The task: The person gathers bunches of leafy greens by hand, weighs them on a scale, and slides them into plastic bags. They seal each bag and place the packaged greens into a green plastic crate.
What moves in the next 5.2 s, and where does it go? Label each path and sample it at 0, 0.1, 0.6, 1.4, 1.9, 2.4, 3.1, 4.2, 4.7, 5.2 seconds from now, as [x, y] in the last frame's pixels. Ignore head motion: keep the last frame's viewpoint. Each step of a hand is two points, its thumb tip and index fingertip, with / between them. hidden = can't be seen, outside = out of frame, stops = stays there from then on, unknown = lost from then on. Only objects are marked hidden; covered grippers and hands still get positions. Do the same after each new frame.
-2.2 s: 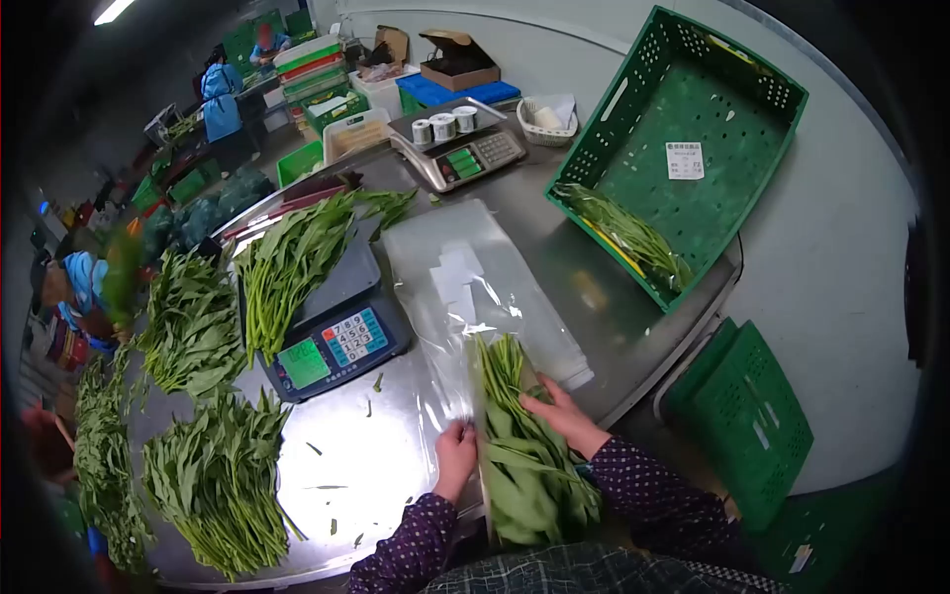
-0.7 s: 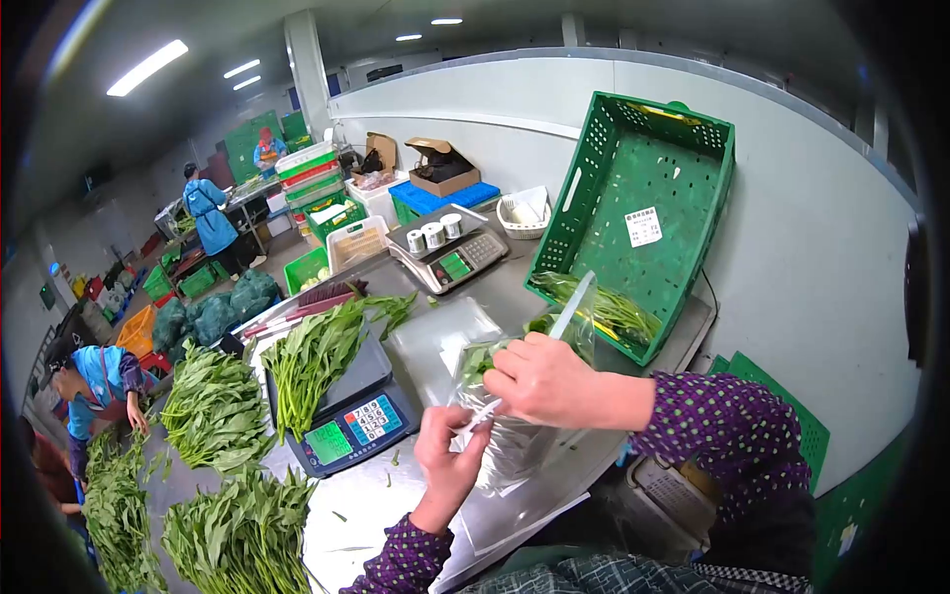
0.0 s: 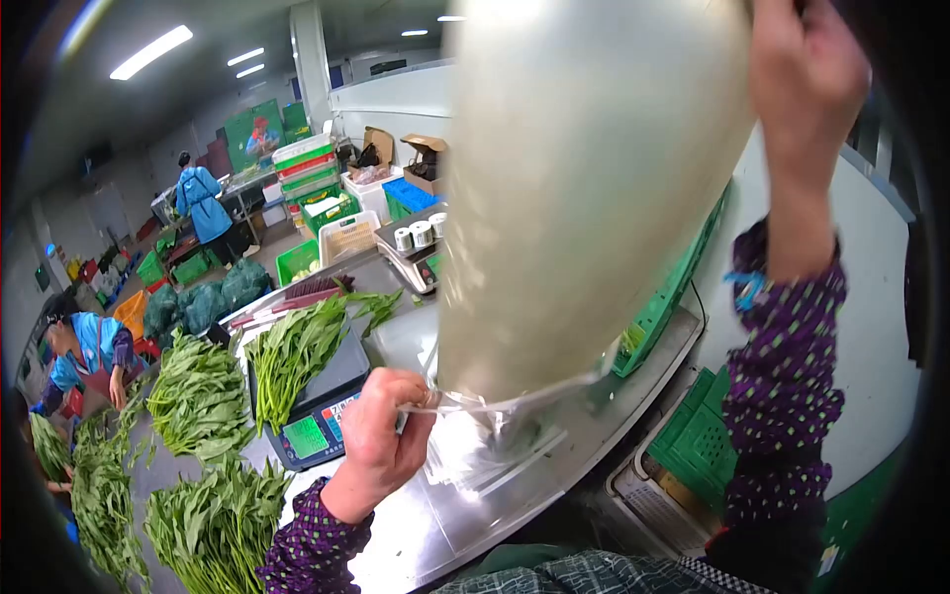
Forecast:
bunch of leafy greens: [487, 431] [512, 406] [492, 388] [499, 497] [501, 510] [494, 510] [481, 513] [479, 431] [561, 212] [590, 305]
clear plastic bag: [490, 437] [512, 414] [492, 392] [507, 505] [511, 524] [503, 520] [486, 520] [479, 435] [561, 212] [590, 305]
translucent yellowish plastic sheet: [586, 193] [517, 143] [496, 237] [474, 330] stops
thin white adhesive backing strip: hidden hidden [485, 310] [578, 568] [570, 589] [577, 589] [575, 545] hidden hidden hidden
left hand: [432, 398]/[420, 398] [449, 408]/[441, 403] [405, 299]/[394, 306] outside outside outside outside/[465, 588] [451, 493]/[448, 487] [486, 465]/[468, 440] [481, 434]/[451, 423]

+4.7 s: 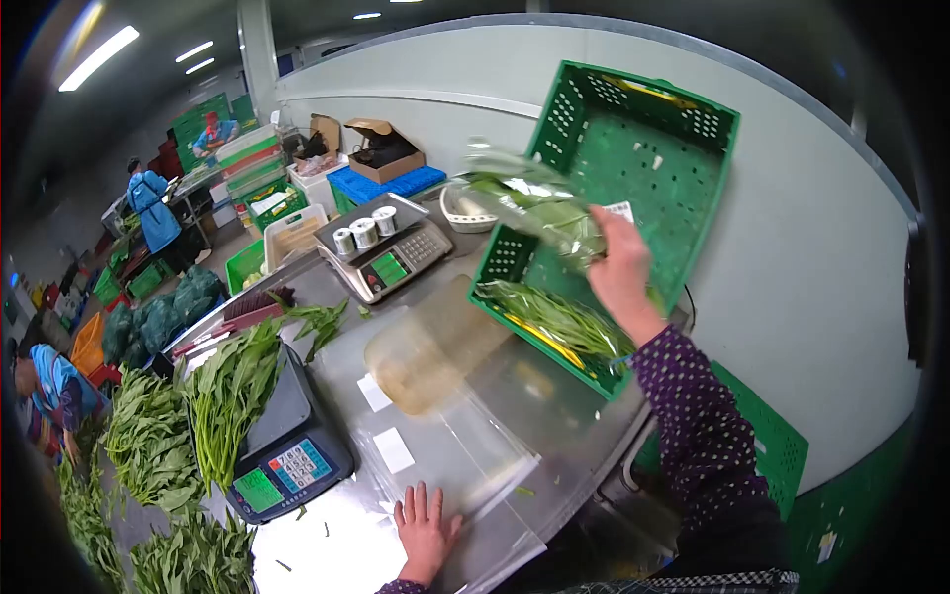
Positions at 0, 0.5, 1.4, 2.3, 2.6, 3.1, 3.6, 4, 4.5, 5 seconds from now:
bunch of leafy greens: [534, 208] [569, 311] stops
clear plastic bag: [534, 208] [569, 311] stops
small bunch of leafy greens: hidden hidden [220, 581] [230, 584] [220, 581] [112, 423] [210, 403] hidden hidden hidden
left hand: [460, 516]/[435, 492] [450, 476]/[415, 464] outside outside outside outside outside outside/[205, 584] [190, 510]/[182, 500] [193, 515]/[183, 503]
right hand: [594, 254]/[593, 218] [477, 356]/[494, 357] outside outside outside [138, 468]/[150, 475] [214, 447]/[242, 438] [296, 494]/[312, 503] [245, 446]/[254, 460] [233, 427]/[243, 433]

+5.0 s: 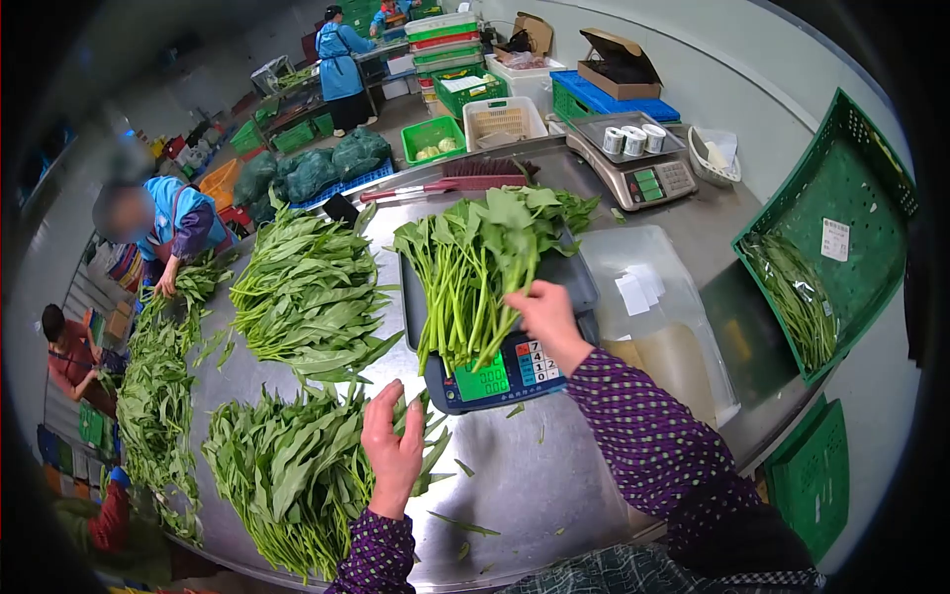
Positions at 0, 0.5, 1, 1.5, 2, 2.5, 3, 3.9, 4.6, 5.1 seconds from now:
translucent yellowish plastic sheet: [668, 371] [668, 371] [668, 371] [668, 371] [668, 371] [668, 371] [668, 371] [790, 425] [770, 497] [766, 520]
bunch of leafy greens: [468, 270] [468, 270] [468, 270] [468, 270] [468, 270] [510, 274] [659, 445] [750, 425] [739, 497] [725, 513]
clear plastic bag: hidden hidden hidden hidden hidden hidden hidden [688, 358] [688, 385] [703, 401]
single leafy stalk: hidden [455, 345] [369, 477] [453, 479] [466, 487] stops
single leafy stalk: [517, 275] [546, 247] [562, 299] [512, 247] hidden hidden hidden hidden hidden hidden
left hand: [412, 404]/[400, 385] [458, 384]/[446, 364] [410, 474]/[430, 476] [471, 542]/[446, 543] [384, 297]/[383, 325] [512, 287]/[506, 295] [626, 409]/[644, 380] [707, 454]/[703, 421] [682, 482]/[683, 469] [699, 458]/[699, 453]
right hand: [508, 295]/[513, 305] [542, 268]/[548, 271] [552, 328]/[544, 336] [503, 267]/[515, 263] [550, 267]/[554, 301] [517, 301]/[517, 299] [673, 372]/[654, 359] [744, 418]/[746, 362] [736, 514]/[758, 467] [721, 536]/[747, 480]

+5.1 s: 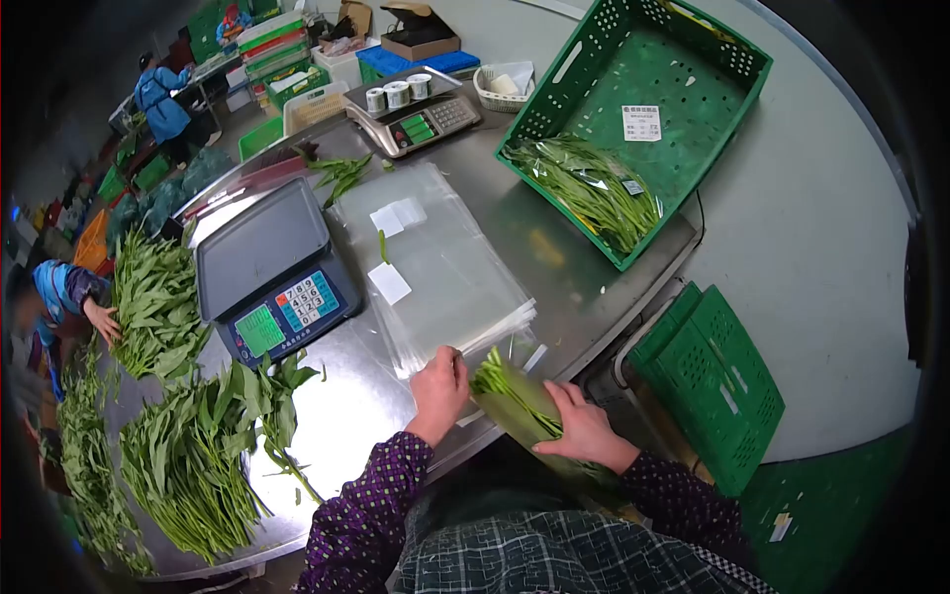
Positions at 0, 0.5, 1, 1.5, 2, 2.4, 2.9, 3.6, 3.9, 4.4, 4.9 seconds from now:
translucent yellowish plastic sheet: [537, 423] [503, 429] [484, 430] [444, 421] [394, 341] [430, 332] [457, 311] [473, 303] [476, 292] stops
bunch of leafy greens: [542, 423] [516, 432] [483, 443] [442, 434] [372, 314] [422, 306] [447, 296] [459, 285] [462, 277] [475, 277] [472, 275]
clear plastic bag: [442, 304] [456, 325] [436, 385] [435, 423] [387, 348] [426, 338] [447, 322] [452, 315] [457, 311] [472, 309] [464, 306]
left hand: [460, 364]/[457, 359] [429, 370]/[418, 364] [415, 428]/[415, 424] [444, 534]/[458, 506] [234, 353]/[176, 268] [375, 336]/[372, 315] [446, 368]/[430, 341] [434, 344]/[433, 331] [440, 347]/[429, 337] [458, 367]/[469, 319] [460, 367]/[474, 326]
right hand: [539, 449]/[550, 382] [491, 416]/[509, 353] [502, 380]/[511, 360] [525, 503]/[528, 499] [489, 245]/[497, 251] [425, 305]/[437, 282] [448, 281]/[436, 249] [464, 283]/[488, 240] [493, 278]/[517, 258] [515, 292]/[515, 258] [506, 288]/[522, 266]

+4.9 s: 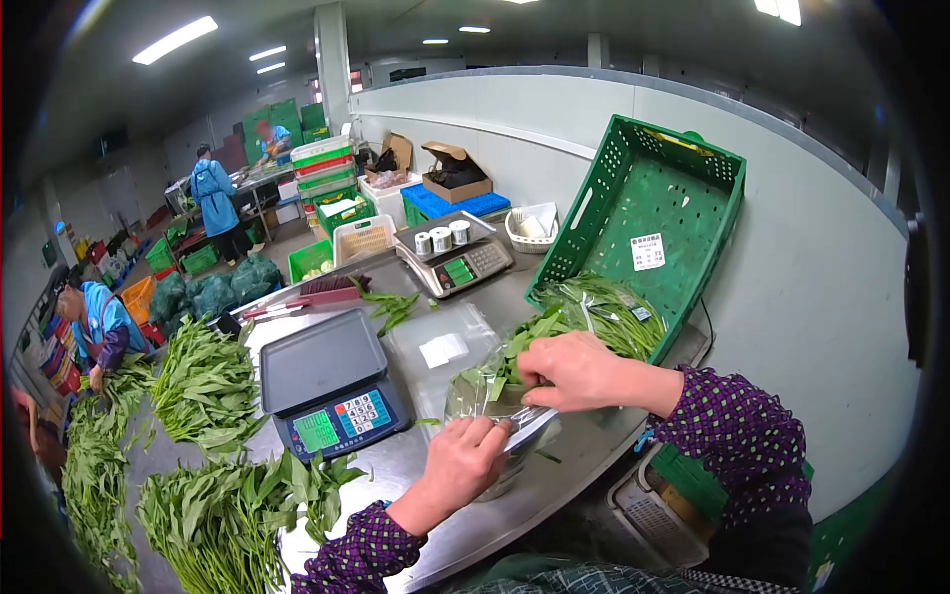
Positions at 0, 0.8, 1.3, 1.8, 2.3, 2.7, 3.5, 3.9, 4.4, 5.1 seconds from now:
translucent yellowish plastic sheet: [512, 408] [598, 234] [449, 443] stops
bunch of leafy greens: [508, 394] [527, 409] [511, 391] [508, 491] [499, 500] [506, 507] [519, 411] [614, 189] [599, 284] [584, 320]
clear plastic bag: [502, 416] [528, 423] [521, 403] [514, 498] [506, 513] [509, 511] [519, 412] [615, 189] [599, 284] [584, 320]
left hand: [498, 456]/[509, 424] [490, 449]/[478, 438] [421, 458]/[424, 457] outside/[507, 589] outside [469, 587]/[468, 588] [542, 436]/[542, 460] [510, 424]/[504, 413] [489, 392]/[462, 372] [350, 566]/[333, 568]
right hand: [531, 398]/[541, 383] [605, 405]/[579, 365] [665, 382]/[667, 379] outside/[520, 585] [652, 583]/[635, 571] [580, 536]/[584, 537] [514, 510]/[549, 446] [650, 235]/[653, 204] [603, 287]/[610, 271] [418, 505]/[420, 499]

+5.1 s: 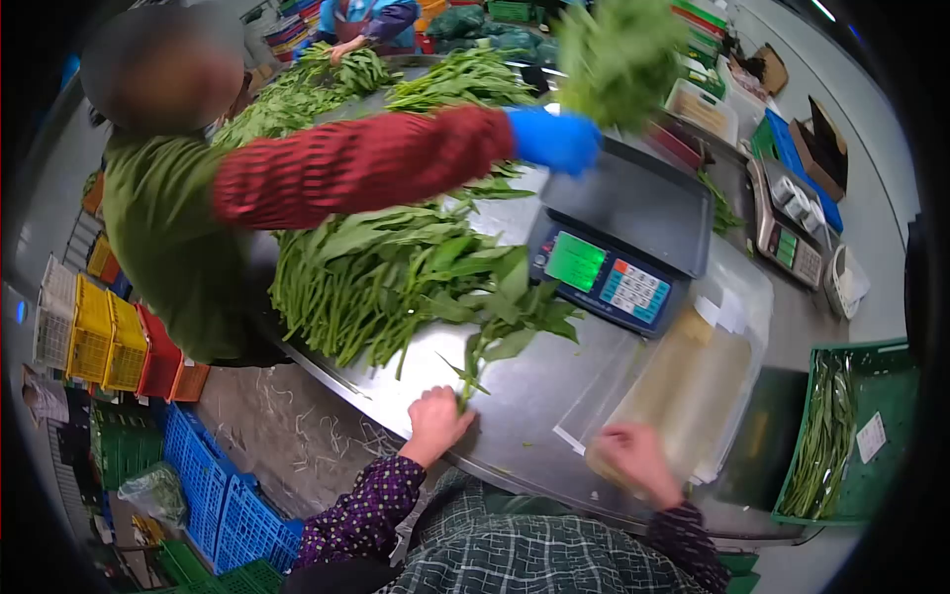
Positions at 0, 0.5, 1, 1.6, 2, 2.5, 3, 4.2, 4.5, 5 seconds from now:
single leafy stalk: [487, 345] [481, 301] hidden hidden hidden hidden hidden hidden hidden hidden
bunch of leafy greens: hidden [414, 294] [442, 283] [452, 291] [443, 282] [444, 290] [461, 280] [712, 139] [647, 172] [647, 171]
bunch of leafy greens: [616, 62] [616, 62] [616, 62] [616, 62] [616, 62] [616, 62] [616, 62] [616, 62] [598, 147] [615, 147]
left hand: [469, 413]/[452, 399] [337, 350]/[328, 340] [363, 350]/[350, 330] [402, 361]/[405, 362] [375, 341]/[374, 330] [399, 357]/[397, 350] [381, 312]/[388, 305] [546, 197]/[534, 208] [601, 196]/[589, 217] [628, 210]/[593, 209]
right hand: [601, 442]/[604, 433] [421, 355]/[422, 366] [385, 333]/[389, 337] [412, 343]/[412, 341] [401, 323]/[404, 331] [408, 337]/[418, 341] [445, 324]/[449, 327] [630, 180]/[636, 191] [603, 190]/[605, 196] [628, 189]/[635, 204]

